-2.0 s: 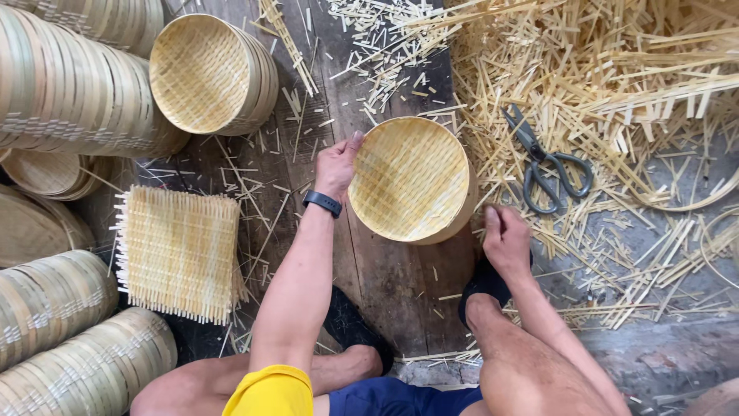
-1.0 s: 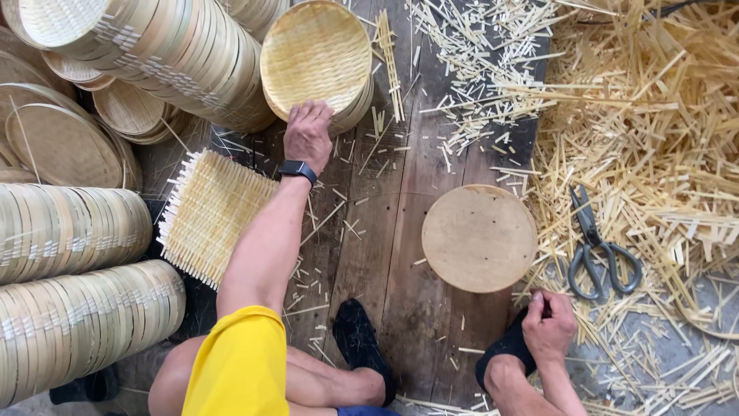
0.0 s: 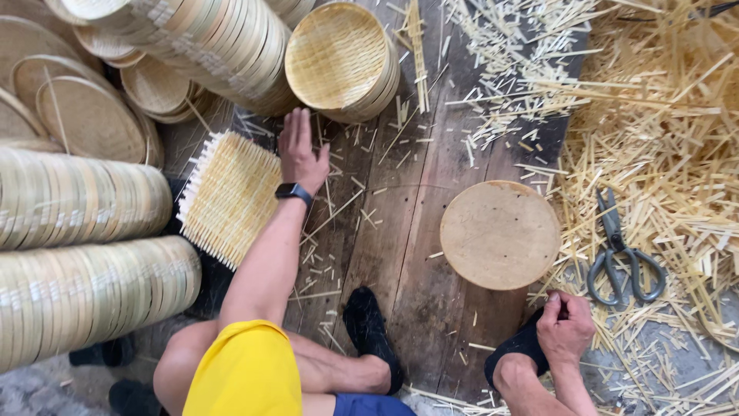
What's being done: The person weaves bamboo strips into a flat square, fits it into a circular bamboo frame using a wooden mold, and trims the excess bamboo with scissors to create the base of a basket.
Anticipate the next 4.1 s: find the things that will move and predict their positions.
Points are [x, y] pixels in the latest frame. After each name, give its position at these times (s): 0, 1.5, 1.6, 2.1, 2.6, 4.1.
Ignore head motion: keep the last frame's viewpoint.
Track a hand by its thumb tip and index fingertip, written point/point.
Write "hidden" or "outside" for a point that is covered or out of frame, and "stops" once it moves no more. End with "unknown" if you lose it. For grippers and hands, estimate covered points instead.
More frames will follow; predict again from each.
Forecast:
woven bamboo mat: [234, 199] [308, 179] [306, 180] [300, 191] [302, 188] [511, 241]
left hand: [327, 144]/[300, 105] [301, 225]/[308, 208] [285, 210]/[295, 198] [328, 253]/[289, 210] [333, 249]/[289, 207] [448, 232]/[430, 204]
right hand: [555, 295]/[553, 293] [562, 298]/[559, 299] [562, 298]/[559, 299] [560, 297]/[557, 299] [561, 296]/[557, 297] [564, 263]/[570, 253]

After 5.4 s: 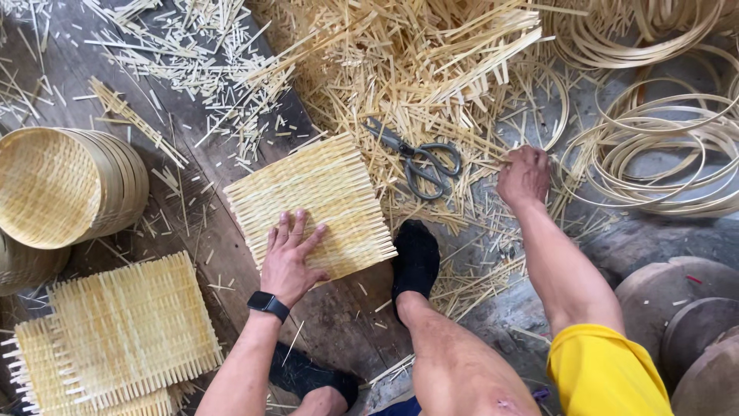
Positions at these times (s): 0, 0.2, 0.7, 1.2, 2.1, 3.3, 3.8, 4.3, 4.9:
thin bamboo hoop: [525, 113] [528, 118] [549, 125] [463, 203] outside [275, 274] [315, 215] stops
left hand: [328, 278]/[325, 226] [326, 279]/[322, 224] [327, 274]/[324, 221] [329, 221]/[325, 195] [218, 319]/[266, 358] [158, 260]/[185, 272] [264, 238]/[258, 217] [270, 230]/[259, 226] [273, 233]/[263, 230]
right hand: [507, 170]/[512, 156] [500, 172]/[504, 169] [597, 173]/[604, 163] [534, 229]/[548, 204] [284, 373]/[278, 378] [340, 230]/[334, 222] [360, 195]/[361, 184] [359, 191]/[363, 181] [360, 188]/[364, 179]

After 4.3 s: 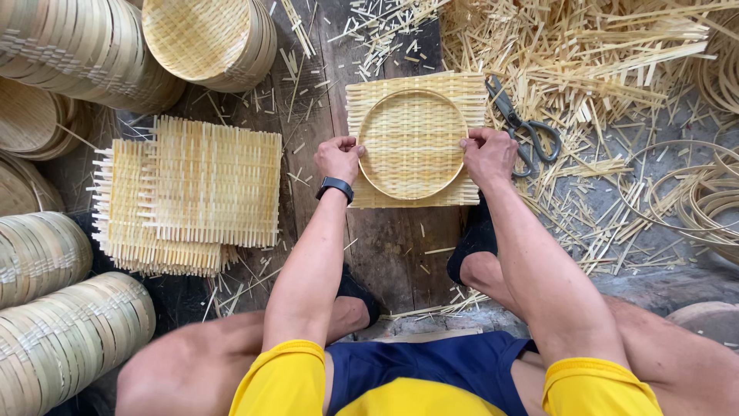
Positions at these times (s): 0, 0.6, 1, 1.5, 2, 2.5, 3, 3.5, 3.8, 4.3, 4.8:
woven bamboo mat: [413, 141] [413, 141] [413, 141] [418, 130] [422, 126] [408, 143] [407, 147] [404, 155] [398, 143] [399, 163] [380, 163]
thin bamboo hoop: [412, 144] [412, 145] [411, 143] [415, 144] [419, 131] [407, 140] [407, 145] [404, 153] [398, 141] [400, 167] [382, 164]
round wooden mold: hidden hidden hidden hidden hidden hidden hidden hidden hidden [405, 160] [381, 160]
dark metal scissors: [516, 125] [516, 125] [516, 125] [516, 125] [516, 125] [516, 125] [516, 125] [516, 125] [516, 125] [516, 125] [495, 150]
left hand: [361, 148]/[352, 140] [361, 152]/[351, 146] [360, 152]/[352, 146] [386, 108]/[374, 97] [407, 88]/[402, 87] [404, 82]/[400, 91] [401, 86]/[394, 99] [396, 87]/[378, 119] [400, 94]/[387, 97] [410, 210]/[413, 189] [411, 181]/[382, 131]
right hand: [466, 141]/[471, 134] [467, 139]/[472, 133] [464, 137]/[470, 131] [389, 195]/[395, 139] [388, 186]/[387, 154] [418, 84]/[418, 85] [435, 82]/[443, 115] [433, 91]/[437, 121] [480, 79]/[465, 83] [542, 163]/[554, 162] [500, 186]/[508, 176]

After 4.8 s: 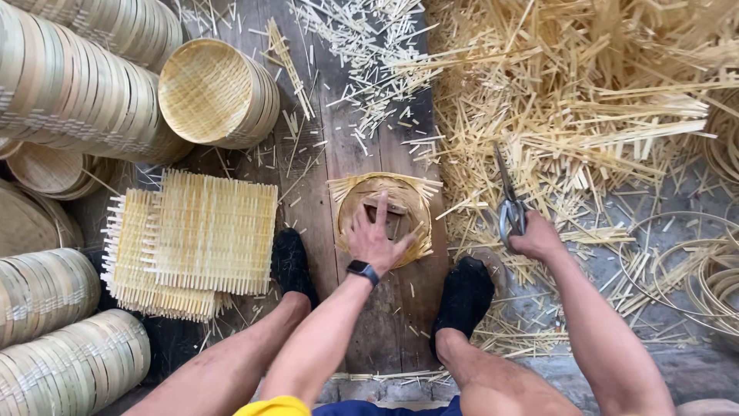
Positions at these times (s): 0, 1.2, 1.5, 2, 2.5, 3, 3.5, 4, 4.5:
woven bamboo mat: [382, 217] [395, 215] [404, 214] [406, 218] [402, 220] [403, 217] [408, 223] stops
thin bamboo hoop: [382, 220] [395, 215] [404, 214] [406, 218] [402, 220] [403, 217] [408, 223] stops
round wooden mold: [382, 216] [397, 216] [403, 214] [407, 217] [405, 218] [404, 216] [410, 223] stops
dark metal scissors: [510, 203] [486, 229] [470, 211] [480, 202] [477, 200] [473, 197] [463, 195] [468, 201] [456, 199]
left hand: [413, 236]/[383, 190] [424, 229]/[379, 187] [430, 225]/[411, 195] [424, 241]/[424, 208] [425, 241]/[400, 183] [428, 236]/[412, 185] [415, 252]/[438, 210] [436, 236]/[414, 187] [424, 242]/[430, 206]
right hand: [515, 241]/[525, 230] [478, 245]/[506, 242] [484, 231]/[501, 226] [492, 209]/[512, 207] [491, 211]/[514, 202] [487, 209]/[509, 197] [486, 205]/[499, 195] [474, 218]/[502, 203] [469, 212]/[497, 203]

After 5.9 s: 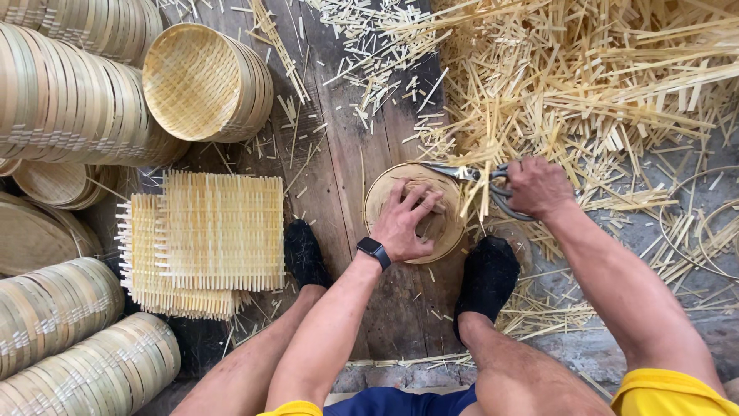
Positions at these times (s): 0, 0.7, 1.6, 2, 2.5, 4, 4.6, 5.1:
woven bamboo mat: [415, 213] [415, 211] [428, 217] [429, 219] [425, 202] [343, 133] [387, 158] [408, 176]
thin bamboo hoop: [415, 213] [415, 211] [428, 217] [429, 219] [425, 202] [343, 133] [387, 158] [408, 176]
round wooden mold: [416, 213] [415, 215] [426, 220] [428, 220] [423, 201] [442, 166] [452, 189] [443, 203]
dark metal scissors: [479, 174] [559, 148] [574, 151] stops
left hand: [429, 240]/[441, 193] [402, 172]/[391, 157] [383, 202]/[379, 200] [385, 207]/[382, 205] [403, 234]/[406, 230] [333, 131]/[338, 133] [341, 127]/[344, 133] [480, 212]/[461, 180]
right hand: [508, 182]/[521, 174] [550, 172]/[569, 170] [475, 217]/[480, 213] [475, 214]/[478, 212] [464, 220]/[465, 225] [480, 186]/[476, 151] [466, 176]/[478, 172] [486, 223]/[490, 228]

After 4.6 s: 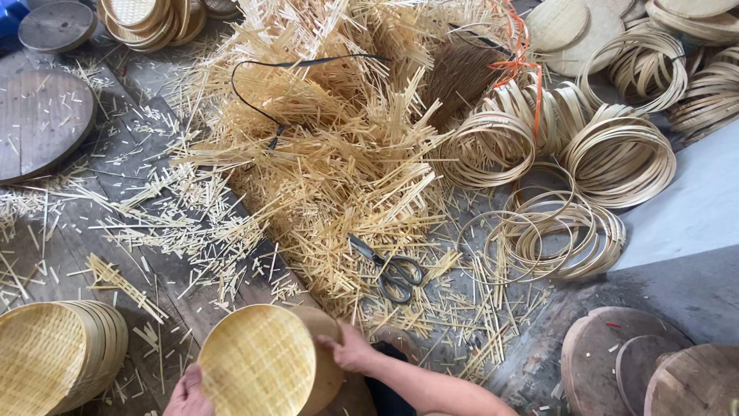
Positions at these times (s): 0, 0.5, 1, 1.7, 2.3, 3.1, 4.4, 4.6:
woven bamboo mat: [256, 363] [272, 367] [277, 349] [24, 404] [35, 401] [22, 399] stops
woven bamboo mat: outside outside outside outside outside outside [294, 376] [292, 374]
thin bamboo hoop: [256, 363] [272, 367] [277, 349] [24, 404] [35, 401] [22, 399] stops
round wooden mold: [324, 352] [325, 370] [325, 370] [325, 370] [325, 370] [325, 370] hidden hidden
left hand: [193, 363]/[200, 366] [337, 358]/[312, 342] [310, 399]/[310, 378] outside/[77, 410] outside/[84, 407] outside outside/[260, 415] [263, 414]/[254, 411]
right hand: [316, 337]/[325, 328] [352, 363]/[358, 364] [352, 369]/[358, 369] [362, 373]/[368, 373] [357, 372]/[363, 372] [356, 367]/[364, 367] [344, 356]/[343, 344] [340, 355]/[340, 343]

